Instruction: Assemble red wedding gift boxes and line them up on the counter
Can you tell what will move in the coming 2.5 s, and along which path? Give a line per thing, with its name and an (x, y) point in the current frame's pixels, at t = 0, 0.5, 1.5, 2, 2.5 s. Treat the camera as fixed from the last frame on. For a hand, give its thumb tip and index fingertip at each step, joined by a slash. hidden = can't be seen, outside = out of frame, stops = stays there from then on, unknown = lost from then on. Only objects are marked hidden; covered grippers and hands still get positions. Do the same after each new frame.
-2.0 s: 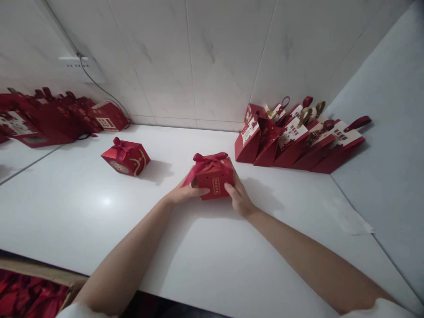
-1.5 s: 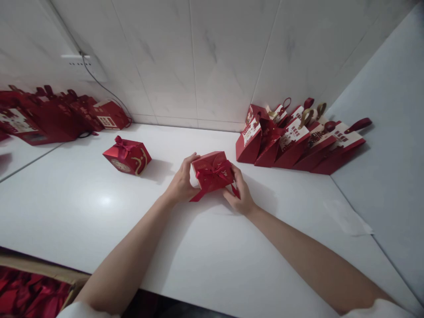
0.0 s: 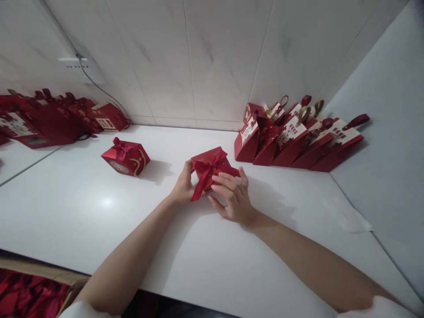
left hand: (212, 192)/(202, 163) (211, 193)/(204, 165) (209, 196)/(209, 168) (203, 175)/(204, 162) (190, 162)/(202, 168)
right hand: (213, 196)/(211, 190) (212, 196)/(209, 182) (209, 207)/(204, 209) (209, 206)/(205, 206) unknown

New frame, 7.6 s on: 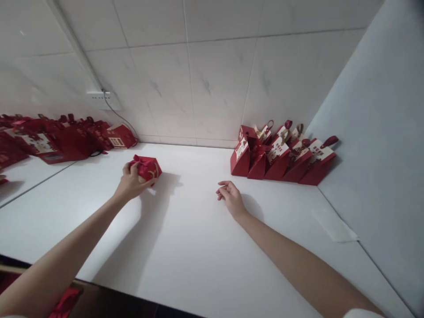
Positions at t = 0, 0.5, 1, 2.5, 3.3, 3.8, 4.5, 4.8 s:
red gift box with bow and gold rope handles: (146, 170) (220, 180) (201, 205) (206, 215) (195, 213) stops
left hand: (156, 177)/(141, 163) (188, 181)/(188, 177) (194, 194)/(198, 188) (194, 201)/(196, 207) (195, 204)/(200, 191) (198, 204)/(200, 192) (191, 194)/(195, 192) (189, 197)/(188, 197)
right hand: (221, 188)/(220, 185) (236, 178)/(232, 173) (228, 183)/(222, 182) (194, 247)/(186, 231) (199, 233)/(193, 237) (198, 242)/(191, 245) (197, 241)/(192, 246) (197, 251)/(192, 252)

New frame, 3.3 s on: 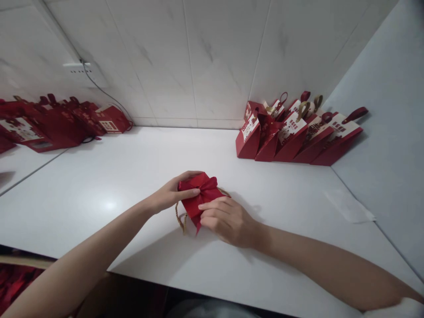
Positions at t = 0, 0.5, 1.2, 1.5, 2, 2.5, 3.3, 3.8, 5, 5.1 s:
red gift box with bow and gold rope handles: (202, 200) (203, 200) (201, 199) (202, 199) (200, 202) (200, 201) (202, 208) stops
left hand: (200, 190)/(205, 175) (203, 189)/(205, 176) (195, 178)/(200, 177) (193, 182)/(192, 182) (189, 188)/(184, 191) (186, 191)/(190, 187) (193, 196)/(198, 193) (197, 190)/(197, 192) (192, 191)/(193, 191) (191, 192)/(190, 192)
right hand: (207, 221)/(201, 224) (206, 229)/(199, 233) (205, 227)/(200, 232) (205, 238)/(200, 239) (224, 182)/(220, 181) (215, 192)/(215, 187) (212, 198)/(222, 203) (211, 207)/(220, 207) (211, 196)/(219, 206) (211, 195)/(219, 206)

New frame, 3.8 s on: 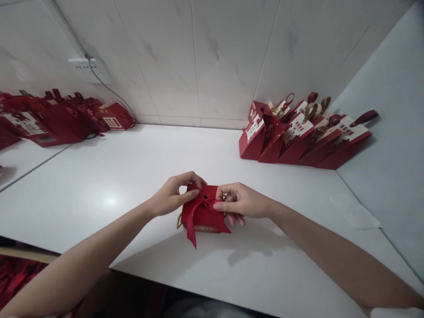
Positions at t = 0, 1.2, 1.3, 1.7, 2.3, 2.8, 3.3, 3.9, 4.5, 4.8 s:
left hand: (199, 190)/(199, 192) (194, 191)/(195, 191) (194, 192)/(193, 192) (198, 196)/(192, 207) (209, 211)/(197, 211) (200, 196)/(187, 210) (197, 199)/(180, 211) (207, 211)/(181, 207) (208, 198)/(206, 197) (210, 208)/(209, 207)
right hand: (213, 208)/(223, 208) (214, 197)/(221, 206) (214, 196)/(221, 206) (217, 201)/(225, 205) (218, 195)/(227, 209) (217, 202)/(229, 209) (219, 205)/(231, 210) (215, 183)/(217, 198) (213, 197)/(223, 199) (219, 204)/(231, 204)

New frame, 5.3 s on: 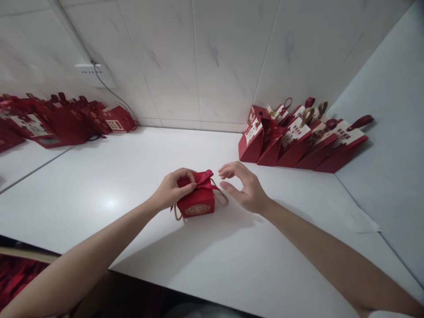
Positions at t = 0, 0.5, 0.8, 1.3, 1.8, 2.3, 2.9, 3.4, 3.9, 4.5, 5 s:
red gift box with bow and gold rope handles: (197, 196) (196, 194) (196, 194) (196, 195) (199, 197) (200, 196) (209, 193) (207, 195) (207, 197) (207, 199) (202, 209)
left hand: (197, 185)/(194, 186) (198, 182)/(191, 186) (198, 181)/(191, 185) (198, 183)/(192, 187) (188, 182)/(190, 179) (187, 187)/(179, 193) (201, 193)/(197, 199) (207, 189)/(200, 192) (208, 191)/(203, 191) (208, 193)/(196, 195) (195, 196)/(184, 197)
right hand: (221, 183)/(219, 177) (219, 192)/(212, 190) (213, 194)/(207, 190) (218, 196)/(210, 199) (227, 185)/(224, 188) (200, 224)/(194, 209) (201, 214)/(199, 215) (205, 216)/(202, 219) (209, 220)/(205, 224) (206, 222)/(205, 227) (227, 182)/(223, 177)

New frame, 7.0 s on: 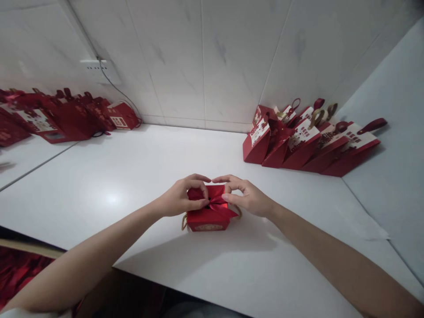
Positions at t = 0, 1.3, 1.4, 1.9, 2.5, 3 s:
red gift box with bow and gold rope handles: (209, 208) (215, 200) (215, 200) (217, 200) (216, 201) (217, 211)
left hand: (207, 202)/(206, 201) (207, 185)/(205, 200) (207, 183)/(205, 200) (211, 192)/(203, 201) (214, 198)/(196, 204) (207, 195)/(199, 203)
right hand: (223, 195)/(232, 203) (205, 223)/(194, 219) (205, 217)/(195, 206) (208, 220)/(205, 222) (206, 226)/(207, 231) (230, 196)/(231, 192)

